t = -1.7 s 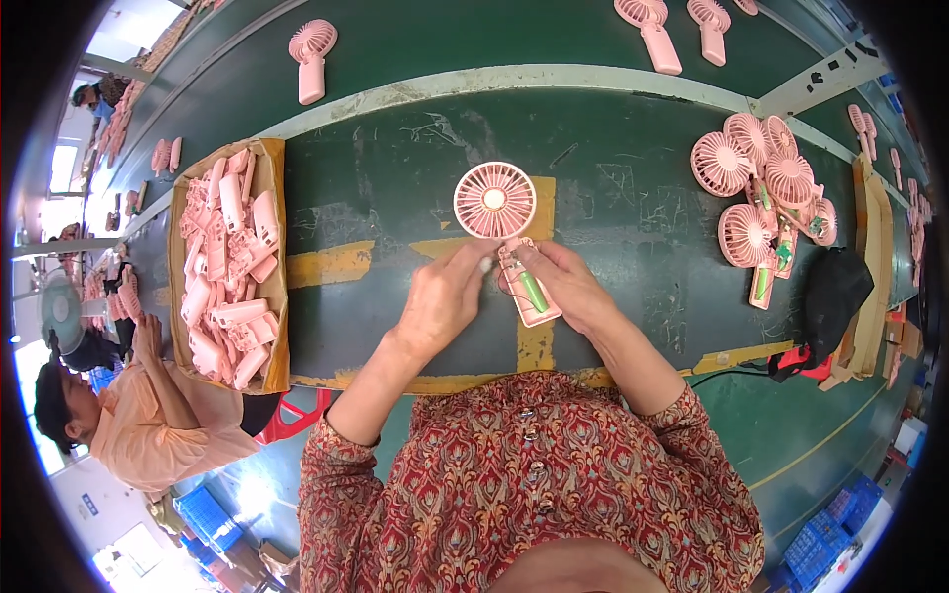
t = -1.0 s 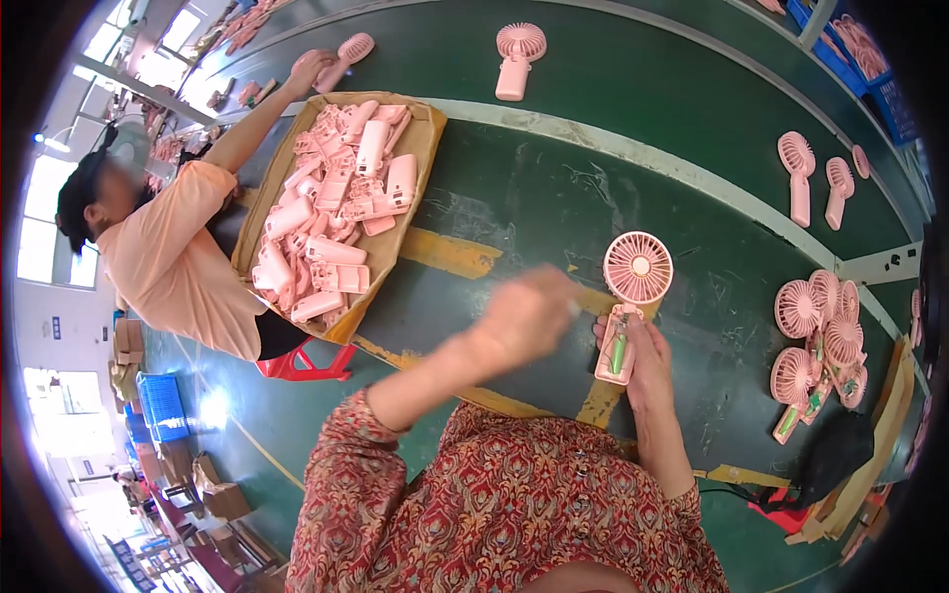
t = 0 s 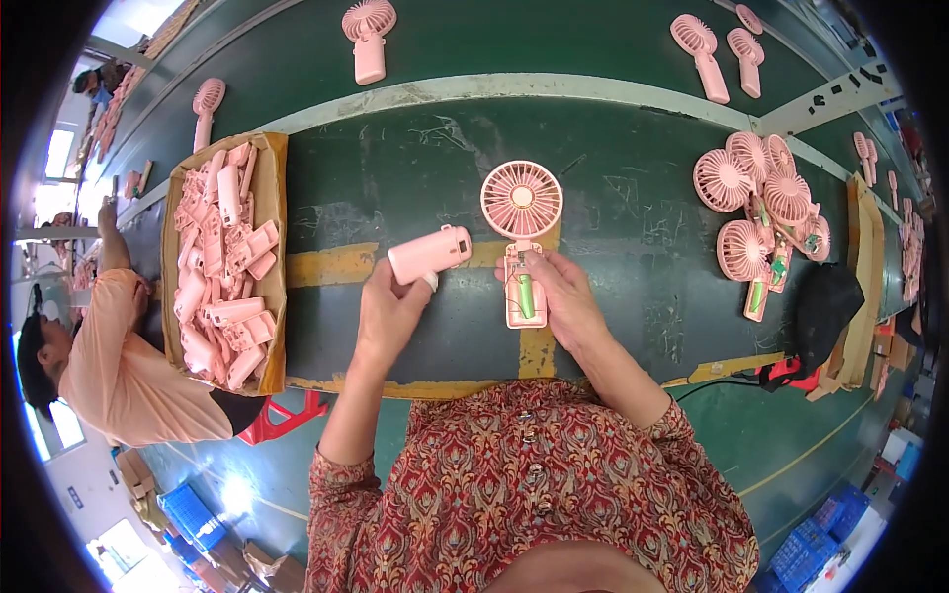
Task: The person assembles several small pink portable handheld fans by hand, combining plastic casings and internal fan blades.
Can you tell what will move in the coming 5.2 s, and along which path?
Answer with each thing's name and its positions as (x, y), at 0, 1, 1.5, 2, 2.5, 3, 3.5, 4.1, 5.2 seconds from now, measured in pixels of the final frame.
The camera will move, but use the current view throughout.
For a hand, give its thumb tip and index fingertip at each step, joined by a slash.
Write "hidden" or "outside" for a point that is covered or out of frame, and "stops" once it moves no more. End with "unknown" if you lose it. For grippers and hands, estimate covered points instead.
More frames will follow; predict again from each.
pink handheld fan: (522, 237) (535, 233) (531, 234) (527, 238) (532, 245) (570, 250) (583, 229) (436, 17) (454, 15)
pink handle cover: (430, 254) (518, 282) (519, 283) (517, 285) (526, 286) (548, 296) (556, 278) (417, 41) (450, 39)
pink handheld fan: (728, 185) (728, 185) (728, 185) (728, 185) (728, 185) (728, 185) (728, 185) (722, 185) (495, 247)
left hand: (431, 281)/(417, 256) (517, 310)/(482, 261) (518, 312)/(480, 265) (515, 315)/(479, 268) (529, 325)/(493, 272) (546, 325)/(525, 313) (543, 300)/(533, 306) (410, 57)/(390, 45) (436, 281)/(450, 238)
right hand: (530, 253)/(511, 253) (529, 263)/(510, 247) (529, 289)/(506, 247) (525, 296)/(502, 252) (517, 279)/(506, 262) (549, 290)/(534, 258) (546, 266)/(534, 244) (699, 198)/(740, 157) (575, 235)/(576, 188)

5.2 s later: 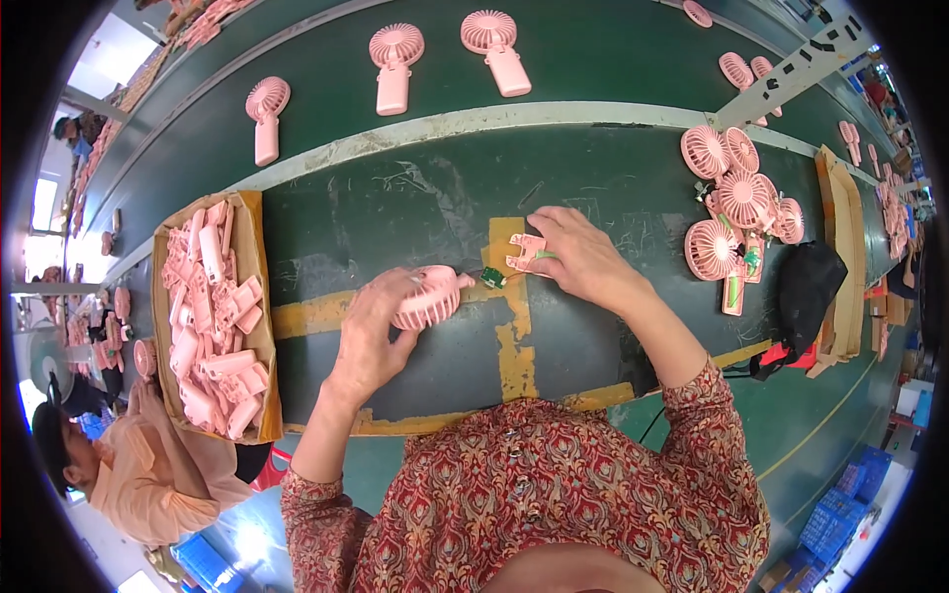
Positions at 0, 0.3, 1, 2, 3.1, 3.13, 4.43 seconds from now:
pink handheld fan: (463, 285) (449, 311) (443, 315) (478, 328) (484, 299) (486, 297) (487, 287)
left hand: (411, 322)/(419, 281) (403, 347)/(403, 302) (406, 321)/(382, 252) (461, 301)/(440, 242) (471, 289)/(444, 242) (482, 300)/(457, 259) (474, 321)/(472, 316)
right hand: (540, 261)/(537, 216) (531, 269)/(542, 246) (505, 301)/(512, 324) (497, 370)/(486, 366) (498, 318)/(490, 334) (500, 315)/(492, 332) (510, 289)/(489, 296)

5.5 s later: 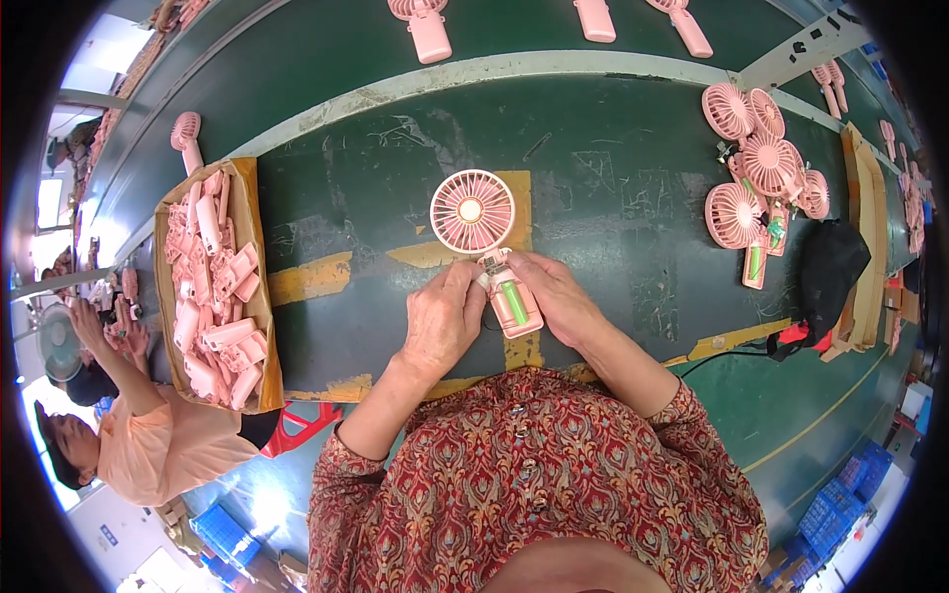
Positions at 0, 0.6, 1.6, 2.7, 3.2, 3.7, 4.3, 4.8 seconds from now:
pink handle cover: (208, 225) (208, 225) (208, 225) (208, 225) (213, 220) (406, 246) stops
left hand: (478, 285)/(476, 275) (484, 297)/(498, 266) (483, 305)/(478, 297) (440, 277)/(435, 259) (246, 244)/(241, 243) (391, 284)/(378, 236) (476, 308)/(475, 298) (477, 317)/(470, 313)
right hand: (514, 254)/(490, 261) (503, 282)/(486, 270) (509, 255)/(486, 259) (507, 269)/(494, 257) (506, 271)/(491, 259) (501, 271)/(485, 257) stops

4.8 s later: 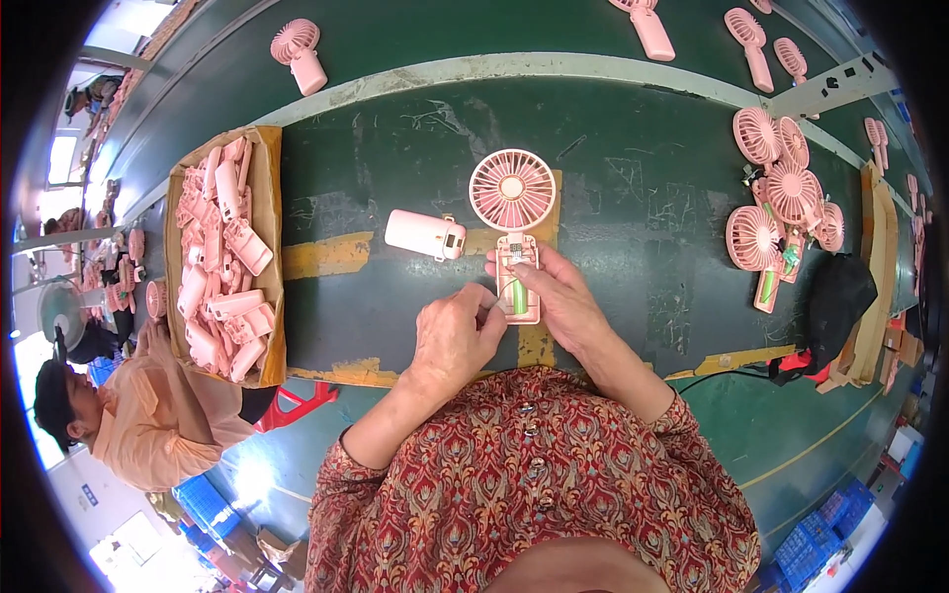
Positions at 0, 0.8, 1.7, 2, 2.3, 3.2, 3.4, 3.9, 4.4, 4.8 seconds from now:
pink handheld fan: (515, 233) (515, 230) (510, 229) (506, 231) (505, 237) (548, 239) (557, 243) (478, 133) (312, 43) (334, 26)
pink handle cover: (424, 236) (424, 236) (502, 278) (501, 279) (502, 283) (530, 284) (533, 286) (447, 181) (308, 63) (328, 51)
left hand: (493, 311)/(486, 306) (477, 282)/(477, 253) (509, 310)/(474, 252) (510, 310)/(475, 255) (511, 316)/(479, 258) (533, 312)/(515, 290) (532, 315)/(517, 289) (434, 192)/(451, 196) (315, 76)/(295, 57) (347, 65)/(326, 52)
right hand: (517, 263)/(504, 244) (517, 264)/(506, 241) (518, 284)/(500, 239) (518, 295)/(492, 241) (518, 300)/(494, 248) (534, 274)/(526, 240) (540, 274)/(528, 244) (588, 210)/(620, 170) (727, 138)/(763, 112) (775, 121)/(770, 120)

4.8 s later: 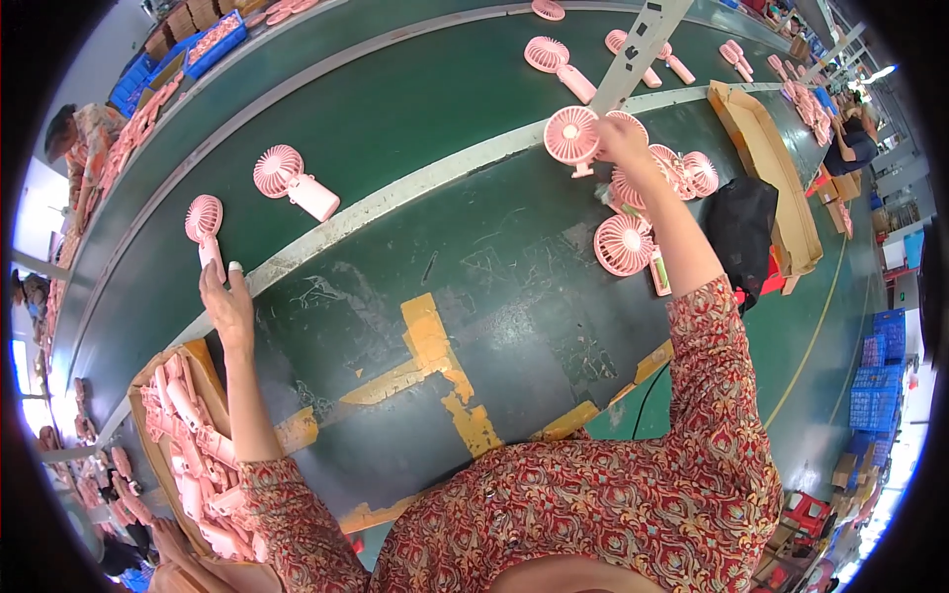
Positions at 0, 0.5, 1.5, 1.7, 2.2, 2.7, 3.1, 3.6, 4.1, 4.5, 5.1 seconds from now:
pink handheld fan: (208, 237) (209, 267) stops
pink handle cover: (212, 259) (213, 294) stops
pink handheld fan: (575, 144) (424, 296) (355, 383) (360, 384) (401, 384) (406, 389) (411, 374) (417, 367) stops
left hand: (231, 267)/(211, 259) (410, 293)/(387, 243) (300, 378)/(312, 346) (299, 379)/(316, 346) (371, 367)/(365, 343) (378, 371)/(375, 350) (447, 399)/(433, 377) (418, 400)/(411, 394) (423, 394)/(419, 393) (423, 394)/(418, 392) (429, 402)/(427, 377)
right hand: (594, 125)/(592, 125) (464, 243)/(445, 213) (443, 376)/(438, 373) (450, 370)/(443, 374) (433, 407)/(425, 401) (432, 415)/(424, 406) (441, 385)/(430, 385) (442, 354)/(429, 373) (443, 356)/(429, 370) (446, 363)/(431, 374) (445, 367)/(428, 378)

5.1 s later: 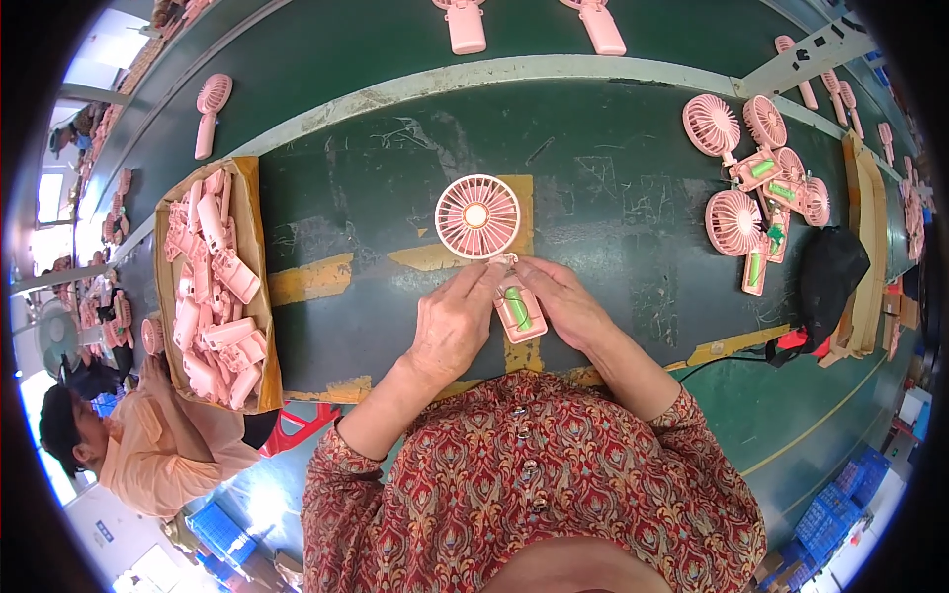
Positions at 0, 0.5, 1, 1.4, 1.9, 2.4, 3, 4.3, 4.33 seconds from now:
left hand: (488, 292)/(500, 263) (490, 312)/(501, 272) (488, 309)/(507, 276) (487, 305)/(505, 274) (491, 309)/(500, 279) (486, 297)/(505, 265) (481, 298)/(504, 266) (488, 306)/(499, 276) (488, 305)/(500, 277)
right hand: (520, 261)/(495, 266) (511, 288)/(492, 270) stops

